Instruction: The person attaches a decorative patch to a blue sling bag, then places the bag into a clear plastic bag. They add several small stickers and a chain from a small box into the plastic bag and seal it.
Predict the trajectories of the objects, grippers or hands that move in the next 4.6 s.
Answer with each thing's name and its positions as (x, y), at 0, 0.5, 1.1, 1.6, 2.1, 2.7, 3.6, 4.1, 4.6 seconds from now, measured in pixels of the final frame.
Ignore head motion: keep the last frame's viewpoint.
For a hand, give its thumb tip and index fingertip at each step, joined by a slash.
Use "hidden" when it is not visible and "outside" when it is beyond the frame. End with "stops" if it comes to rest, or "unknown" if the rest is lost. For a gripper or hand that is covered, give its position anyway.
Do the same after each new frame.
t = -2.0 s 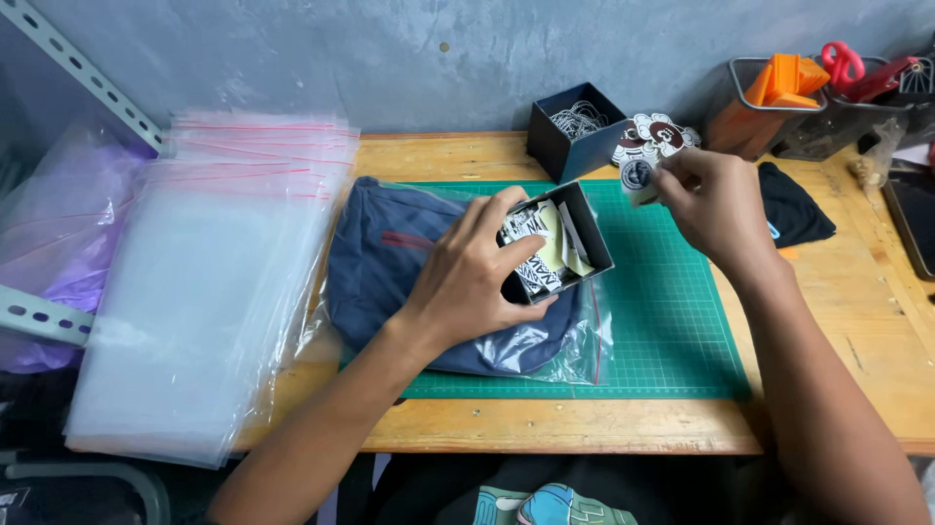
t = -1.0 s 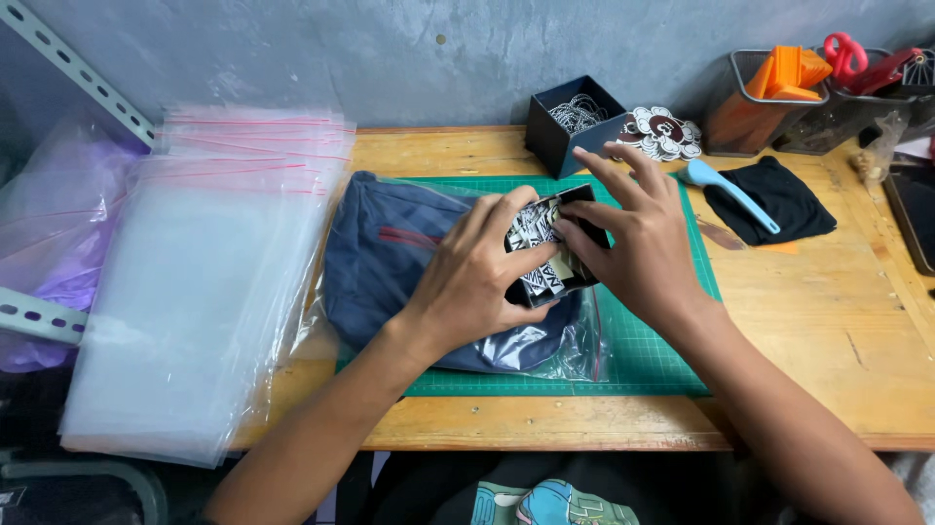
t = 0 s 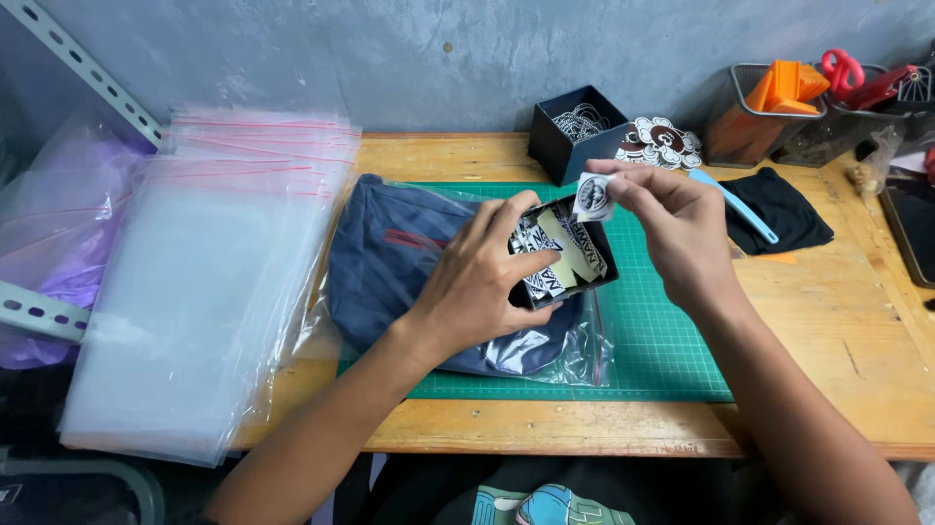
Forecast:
square sticker with round logo: (593, 197) (650, 208) hidden hidden hidden hidden hidden hidden hidden
left hand: (550, 302)/(549, 260) (552, 300)/(552, 258) (553, 308)/(563, 264) (552, 308)/(562, 261) (549, 303)/(568, 241) (553, 305)/(544, 263) (565, 309)/(562, 232) (559, 313)/(560, 210) (566, 307)/(549, 200)
right hand: (606, 183)/(595, 194) (672, 195)/(665, 187) (564, 234)/(572, 220) (566, 229)/(571, 221) (580, 240)/(582, 234) (563, 280)/(583, 270) (671, 185)/(669, 190) (550, 260)/(541, 240) (543, 221)/(548, 173)

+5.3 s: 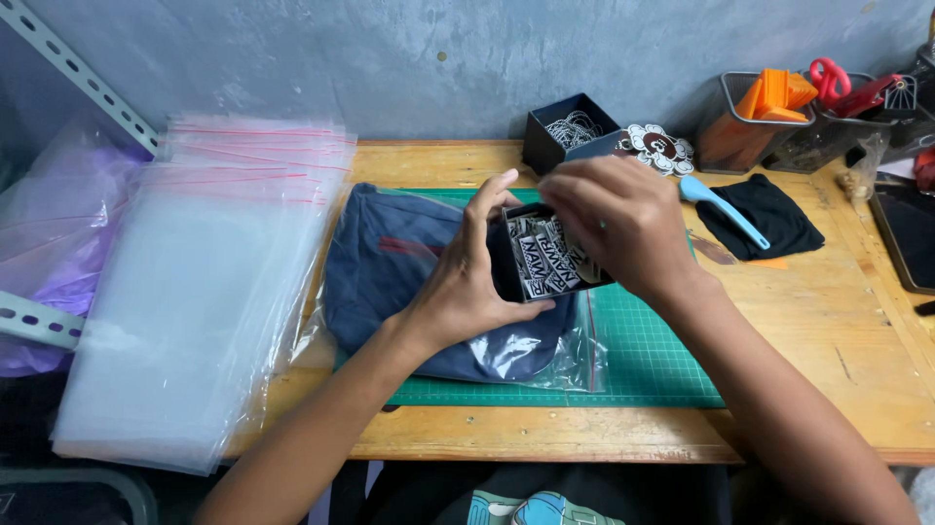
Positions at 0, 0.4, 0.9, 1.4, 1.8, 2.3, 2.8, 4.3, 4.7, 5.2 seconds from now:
left hand: (554, 304)/(512, 170) (555, 307)/(518, 184) (556, 311)/(521, 194) (558, 312)/(523, 190) (559, 311)/(524, 193) (555, 310)/(516, 188) (556, 311)/(519, 187) (558, 305)/(528, 192) (562, 307)/(530, 195) (551, 305)/(532, 183)
right hand: (554, 194)/(543, 186) (616, 164)/(618, 155) (523, 200)/(522, 199) (636, 173)/(639, 166) (540, 234)/(537, 207) (530, 199)/(546, 215) (528, 208)/(533, 193) (549, 301)/(556, 303) (565, 258)/(557, 230) (530, 265)/(549, 214)

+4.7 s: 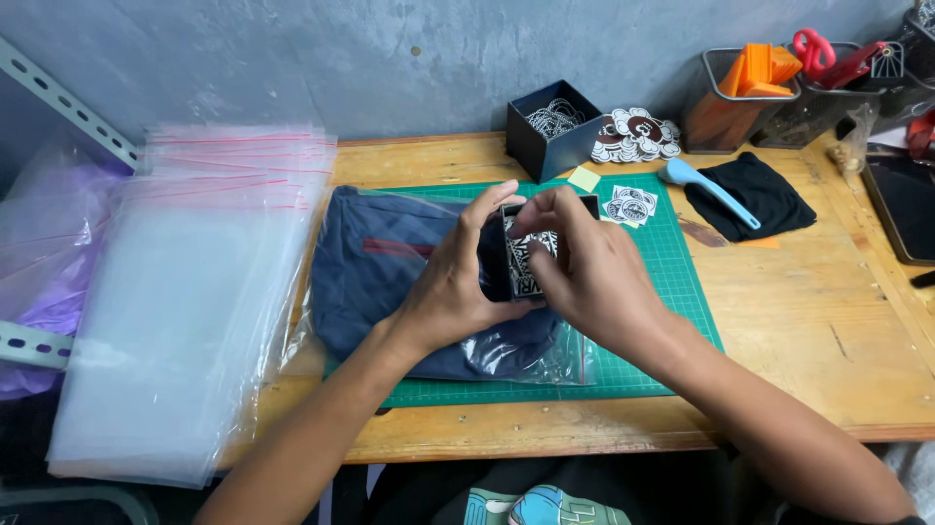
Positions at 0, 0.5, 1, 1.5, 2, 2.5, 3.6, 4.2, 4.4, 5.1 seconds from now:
small black box of stickers: (541, 251) (535, 252) (546, 255) (543, 253) (545, 256) (553, 256) (551, 255) (559, 265) (558, 263) (547, 259)
square sticker with round logo: hidden hidden (635, 164) (601, 195) stops
left hand: (544, 303)/(504, 191) (535, 301)/(505, 179) (544, 311)/(511, 193) (552, 309)/(511, 198) (554, 307)/(514, 200) (552, 309)/(517, 199) (559, 308)/(540, 230) (553, 323)/(548, 250) (552, 322)/(536, 259) (552, 311)/(525, 267)
right hand: (545, 253)/(534, 225) (510, 263)/(525, 210) (640, 158)/(646, 142) (529, 264)/(535, 257) (509, 259)/(543, 227) (645, 158)/(656, 143) (599, 261)/(595, 259) (592, 249)/(599, 247) (559, 259)/(589, 255) (556, 246)/(562, 234)

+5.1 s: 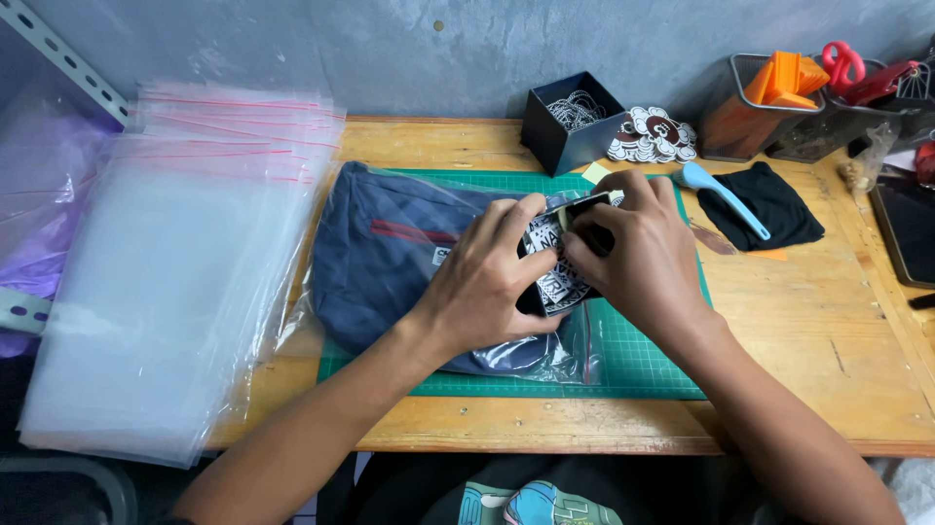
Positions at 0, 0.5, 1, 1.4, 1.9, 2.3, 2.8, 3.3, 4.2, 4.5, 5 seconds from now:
long black sticker with white lettering: hidden hidden hidden (576, 211) (584, 207) (650, 223) hidden hidden hidden (637, 217) (637, 217)
left hand: (567, 307)/(544, 261) (558, 322)/(539, 268) (563, 314)/(536, 271) (567, 313)/(543, 264) (568, 310)/(550, 246) (565, 311)/(556, 250) (559, 317)/(565, 269) (556, 320)/(533, 294) (556, 325)/(547, 276) (556, 316)/(558, 259) (556, 315)/(552, 262)
right hand: (573, 241)/(580, 230) (572, 230)/(599, 226) (584, 230)/(595, 239) (596, 220)/(598, 230) (588, 220)/(596, 219) (659, 180)/(676, 171) (596, 288)/(576, 275) (570, 251)/(602, 263) (600, 279)/(585, 295) (593, 318)/(572, 293) (595, 269)/(594, 270)

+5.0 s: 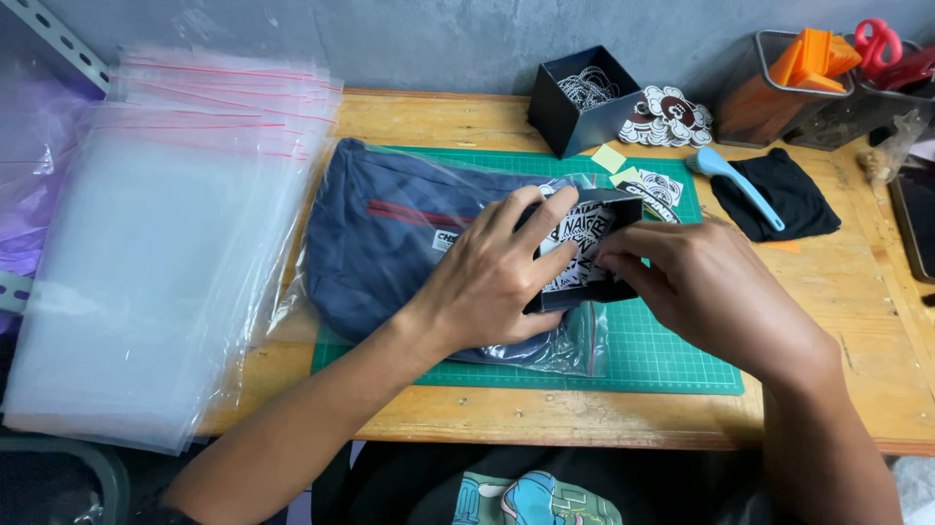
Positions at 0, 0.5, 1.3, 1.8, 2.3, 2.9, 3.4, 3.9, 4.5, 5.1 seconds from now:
left hand: (562, 306)/(561, 251) (565, 312)/(570, 249) (559, 318)/(569, 250) (558, 319)/(571, 253) (561, 314)/(570, 252) (568, 313)/(579, 252) (565, 311)/(571, 253) (577, 303)/(588, 224) (563, 312)/(560, 233) (569, 296)/(571, 243)
right hand: (607, 260)/(605, 261) (600, 325)/(567, 298) (601, 336)/(573, 306) (590, 311)/(598, 324) (593, 281)/(615, 291) (610, 291)/(607, 303) (580, 304)/(587, 309) (615, 319)/(561, 249) (615, 251)/(610, 225) (611, 256)/(605, 228)

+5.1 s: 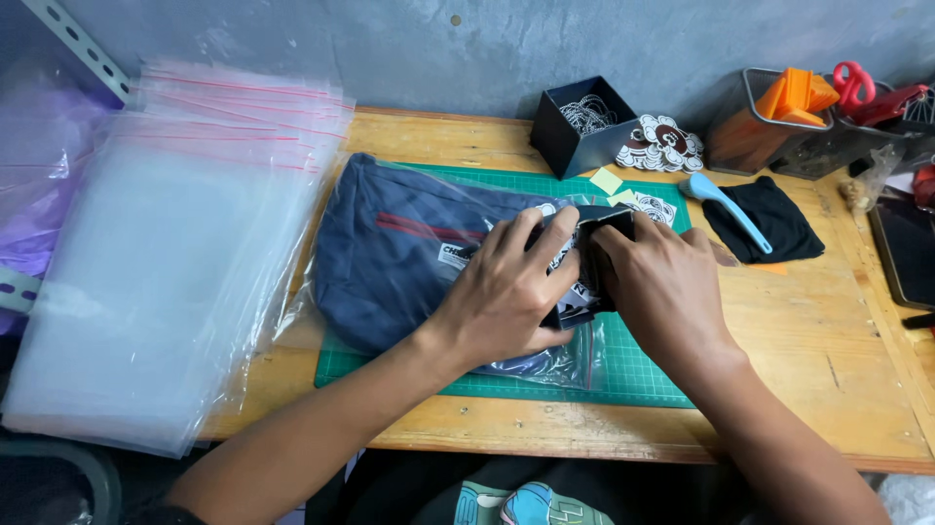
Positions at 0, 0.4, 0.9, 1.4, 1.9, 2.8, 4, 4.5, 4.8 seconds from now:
left hand: (570, 309)/(573, 257) (569, 307)/(568, 257) (571, 328)/(558, 253) (573, 318)/(555, 253) (575, 308)/(567, 257) (569, 317)/(570, 251) (585, 319)/(584, 224) (571, 326)/(582, 228) (576, 317)/(577, 199)
right hand: (609, 272)/(604, 245) (608, 270)/(593, 246) (652, 219)/(635, 218) (701, 197)/(662, 186) (610, 259)/(616, 176) (715, 192)/(689, 170) (563, 285)/(599, 288) (563, 275)/(590, 278) (559, 269)/(574, 275)

